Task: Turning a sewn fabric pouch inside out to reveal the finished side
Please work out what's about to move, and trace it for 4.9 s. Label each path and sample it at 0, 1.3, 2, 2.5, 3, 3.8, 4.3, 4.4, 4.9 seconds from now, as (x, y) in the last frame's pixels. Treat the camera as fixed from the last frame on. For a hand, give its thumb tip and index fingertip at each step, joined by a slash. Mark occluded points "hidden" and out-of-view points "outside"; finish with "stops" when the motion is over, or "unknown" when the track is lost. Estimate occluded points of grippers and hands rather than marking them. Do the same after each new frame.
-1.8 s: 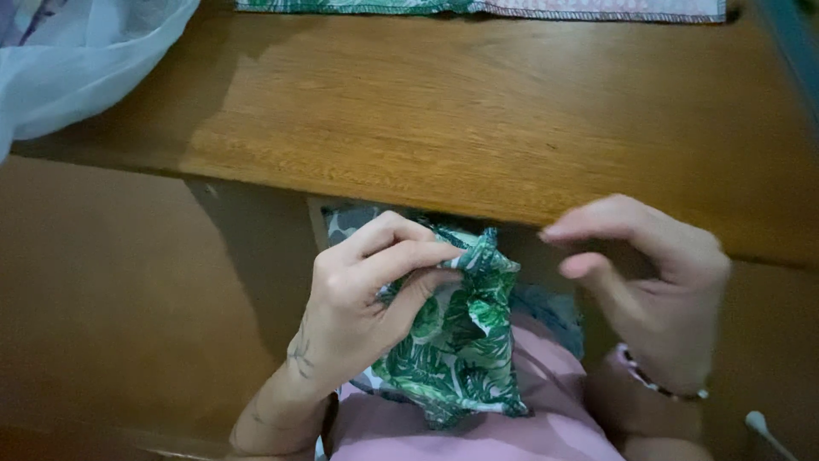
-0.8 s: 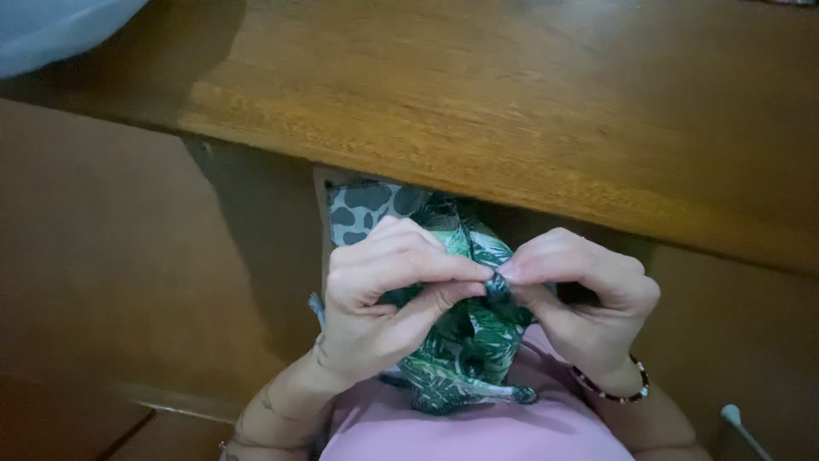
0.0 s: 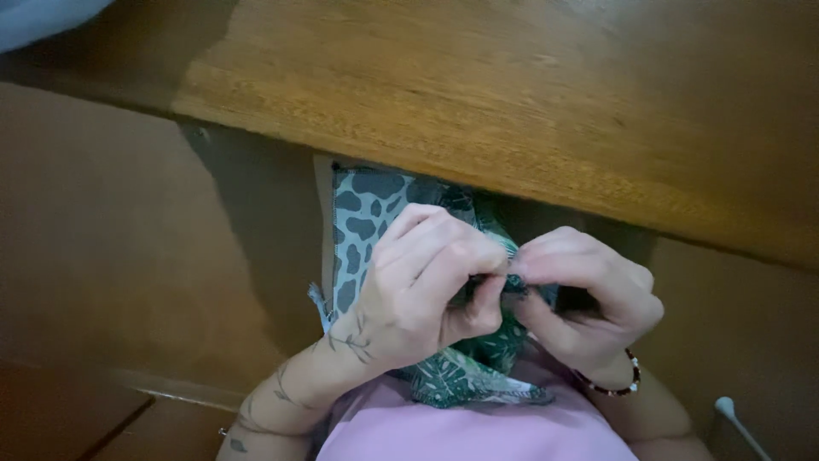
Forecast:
leaf-print and cow-print fabric pouch: (461, 339) (471, 313) (469, 307) (484, 297) (512, 300) (506, 310) (496, 314) (495, 314) (497, 307)
left hand: (499, 269)/(498, 268) (467, 276)/(488, 268) (487, 253)/(488, 241) (491, 240)/(505, 227) (516, 243)/(547, 220) (557, 268)/(549, 226) (538, 269)/(543, 249) (532, 265)/(542, 246) (537, 264)/(540, 237)
right hand: (516, 283)/(524, 271) (528, 273)/(523, 277) (537, 259)/(524, 253) (544, 250)/(547, 240) (584, 272)/(618, 285) (565, 280)/(566, 242) (548, 284)/(552, 256) (548, 282)/(549, 260) (559, 284)/(586, 233)

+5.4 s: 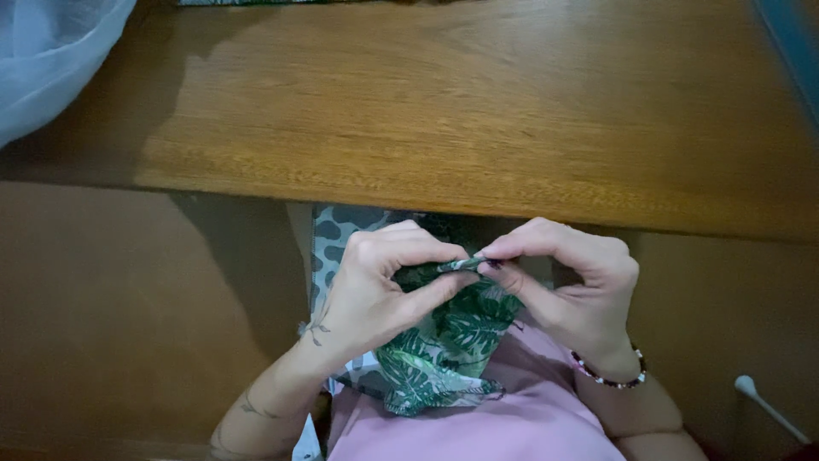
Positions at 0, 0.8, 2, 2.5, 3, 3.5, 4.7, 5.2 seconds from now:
left hand: (472, 275)/(471, 261) (479, 277)/(472, 264) (464, 267)/(468, 254) (475, 272)/(478, 261) (490, 278)/(483, 261) (482, 265)/(486, 251) (478, 277)/(484, 249) (471, 276)/(472, 263)
right hand: (481, 261)/(489, 255) (500, 248)/(484, 248) (482, 260)/(480, 246) (489, 259)/(492, 248) (489, 257)/(494, 247) (494, 248)/(499, 241) (484, 250)/(495, 240) outside

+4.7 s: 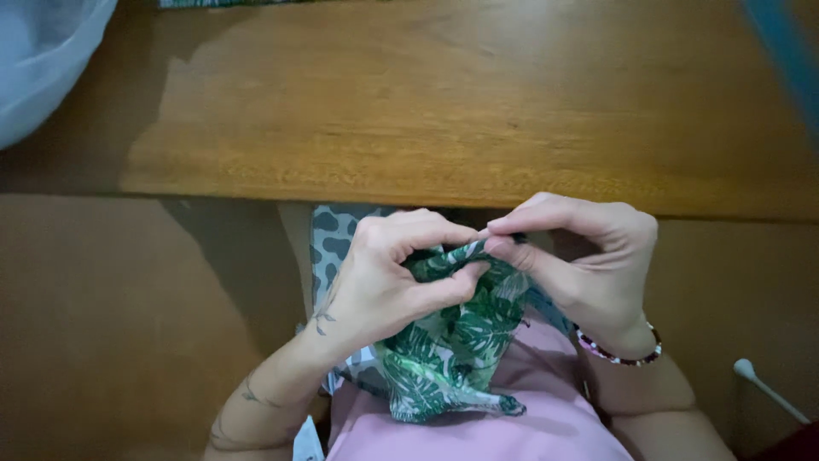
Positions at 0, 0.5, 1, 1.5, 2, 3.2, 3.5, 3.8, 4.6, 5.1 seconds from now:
leaf-print and cow-print fabric pouch: (445, 327) (453, 325) (454, 310) (458, 308) (456, 317) (451, 313) (450, 314) (445, 322) (454, 317) (448, 315)
sewing pin: hidden hidden hidden hidden hidden (487, 245) (485, 246) (477, 252) (484, 247) (485, 265)
left hand: (478, 269)/(484, 241) (471, 269)/(472, 255) (464, 267)/(462, 257) (473, 262)/(468, 256) (476, 253)/(471, 253) (474, 256)/(476, 246) (475, 258)/(478, 241) (470, 255)/(463, 248) (471, 246)/(465, 240) (456, 245)/(467, 245)
right hand: (484, 242)/(495, 231) outside outside outside (555, 158)/(562, 151) (506, 253)/(515, 254) (498, 248)/(516, 253) (498, 270)/(482, 271) (490, 252)/(504, 263) (479, 273)/(493, 268)

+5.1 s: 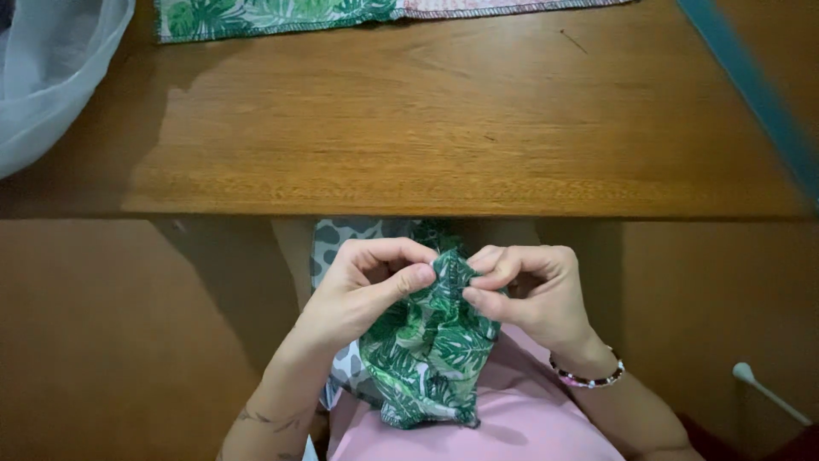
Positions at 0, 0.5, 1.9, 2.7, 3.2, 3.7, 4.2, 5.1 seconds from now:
leaf-print and cow-print fabric pouch: (426, 336) (423, 341) (319, 367) (236, 364) (221, 279) (412, 276) (425, 282) (455, 172)
left hand: (434, 269)/(444, 269) (452, 291)/(457, 286) (200, 414)/(244, 404) outside/(232, 389) (175, 344)/(197, 243) (429, 349)/(418, 307) (436, 342)/(426, 339) (434, 162)/(416, 145)
right hand: (457, 295)/(471, 290) (460, 326)/(477, 315) (359, 320)/(336, 292) (166, 316)/(136, 300) outside/(286, 393) (463, 273)/(479, 246) (483, 201)/(478, 174) (480, 198)/(436, 189)

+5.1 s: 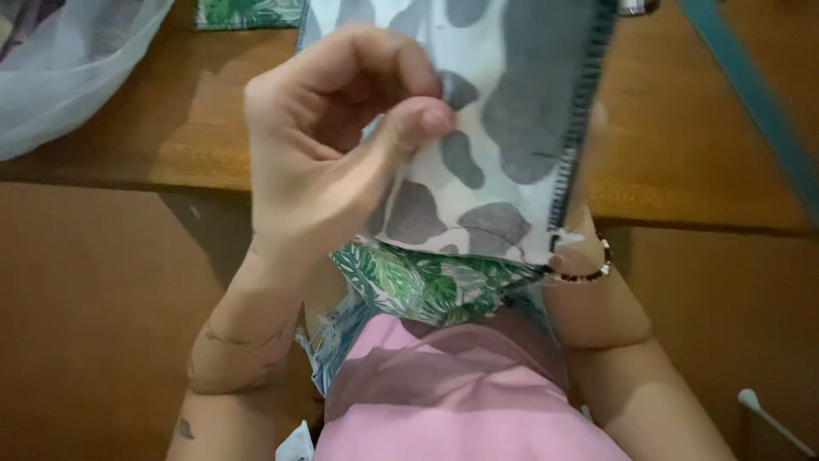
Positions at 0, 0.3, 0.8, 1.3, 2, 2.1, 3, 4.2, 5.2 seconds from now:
leaf-print and cow-print fabric pouch: (467, 147) (433, 153) (387, 196) (383, 207) (384, 214) (383, 215) (391, 209) (400, 236) (390, 228)
left hand: (450, 107)/(434, 98) (403, 129)/(385, 126) (376, 217)/(371, 223) (396, 228)/(393, 245) (399, 247)/(398, 257) (398, 244)/(395, 256) (407, 250)/(407, 246) (444, 278)/(435, 270) (412, 291)/(380, 286)
right hand: (490, 183)/(447, 175) (495, 200)/(433, 196) (443, 166)/(425, 197) (442, 248)/(449, 229) (444, 247)/(444, 243) (444, 250)/(441, 241) (474, 221)/(446, 219) (447, 251)/(448, 243) (447, 236)/(455, 230)

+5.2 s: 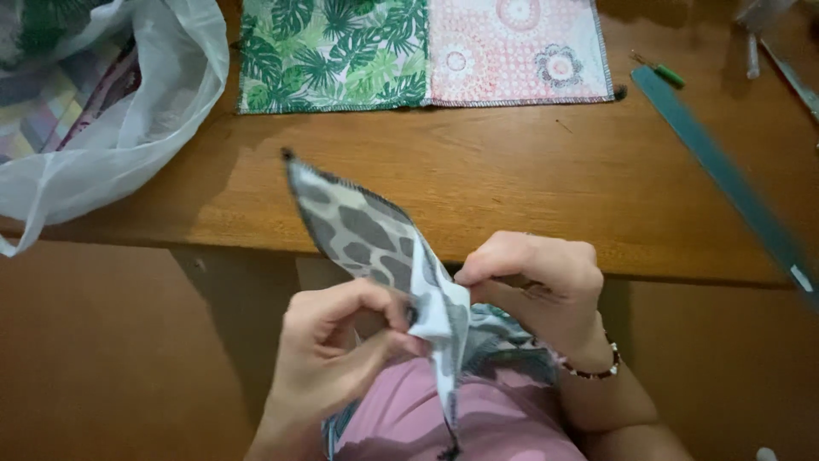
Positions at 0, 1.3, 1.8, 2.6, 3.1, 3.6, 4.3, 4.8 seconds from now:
leaf-print and cow-print fabric pouch: (409, 282) (285, 300) (291, 288) (301, 271) (291, 259) (301, 257) (310, 259) (311, 261)
loose white thread: hidden hidden hidden hidden hidden (471, 263) (490, 200) hidden
left hand: (430, 340)/(401, 336) (354, 341)/(324, 318) (276, 304)/(289, 301) (209, 260)/(244, 264) (262, 268)/(267, 298) (261, 269)/(256, 300) (280, 272)/(276, 290) (279, 273)/(280, 277)
right hand: (460, 289)/(466, 283) (363, 284)/(360, 283) (333, 291)/(319, 267) (341, 216)/(336, 227) (398, 339)/(363, 180) (479, 198)/(487, 203) (394, 269)/(411, 271) (465, 231)/(475, 220)

